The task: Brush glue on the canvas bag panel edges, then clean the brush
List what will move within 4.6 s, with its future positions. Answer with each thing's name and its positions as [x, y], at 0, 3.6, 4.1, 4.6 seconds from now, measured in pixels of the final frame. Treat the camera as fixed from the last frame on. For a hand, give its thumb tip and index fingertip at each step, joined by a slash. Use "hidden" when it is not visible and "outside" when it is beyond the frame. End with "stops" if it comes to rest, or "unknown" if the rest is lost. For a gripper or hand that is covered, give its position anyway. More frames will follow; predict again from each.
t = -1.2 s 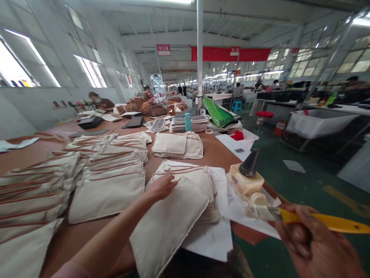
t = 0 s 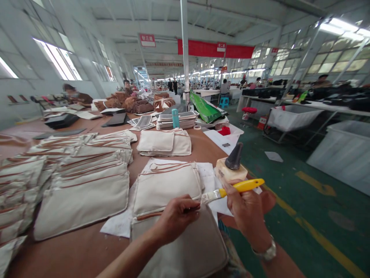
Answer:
yellow-handled glue brush: [231, 189] hidden [264, 203] [268, 203]
cream canvas bag panel with brown zipper: [166, 188] [189, 246] [189, 250] [207, 228]
left hand: [201, 214]/[195, 223] [211, 229]/[209, 233] [212, 238]/[205, 236] [214, 191]/[205, 196]

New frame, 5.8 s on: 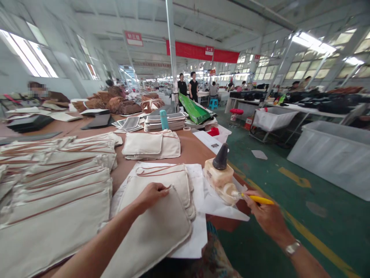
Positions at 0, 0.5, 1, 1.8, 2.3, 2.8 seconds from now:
yellow-handled glue brush: [253, 198] [245, 202] [237, 201] [244, 199] [325, 201] [279, 202]
cream canvas bag panel with brown zipper: [151, 232] [168, 250] [172, 258] [167, 248] [207, 211] [154, 238]
left hand: [170, 191]/[168, 196] [184, 211]/[186, 212] [190, 225]/[193, 229] [191, 239]/[188, 243] [200, 187]/[194, 180] [134, 197]/[132, 195]
right hand: [251, 198]/[248, 197] [238, 197]/[237, 199] [232, 194]/[229, 198] [234, 196]/[235, 203] [338, 196]/[344, 211] [279, 196]/[283, 209]

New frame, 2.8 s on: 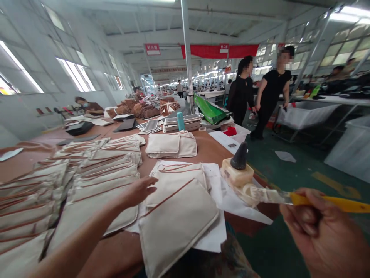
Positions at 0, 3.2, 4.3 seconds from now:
yellow-handled glue brush: [304, 199] [295, 210] [261, 188]
cream canvas bag panel with brown zipper: [173, 181] hidden [186, 213]
right hand: [303, 192]/[308, 206] [294, 201]/[290, 207] [253, 184]/[250, 189]

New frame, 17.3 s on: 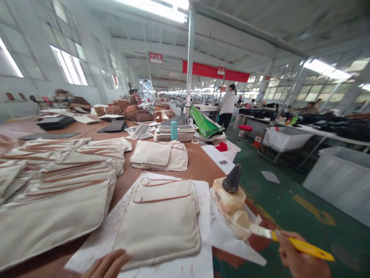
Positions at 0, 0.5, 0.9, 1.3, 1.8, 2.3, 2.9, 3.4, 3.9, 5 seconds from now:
yellow-handled glue brush: [284, 240] [281, 244] [277, 248] [273, 252] [267, 263] [280, 261] [281, 267] [293, 267] [303, 267] [247, 230]
cream canvas bag panel with brown zipper: [159, 229] [160, 211] [163, 229] [163, 268] outside outside outside outside outside outside

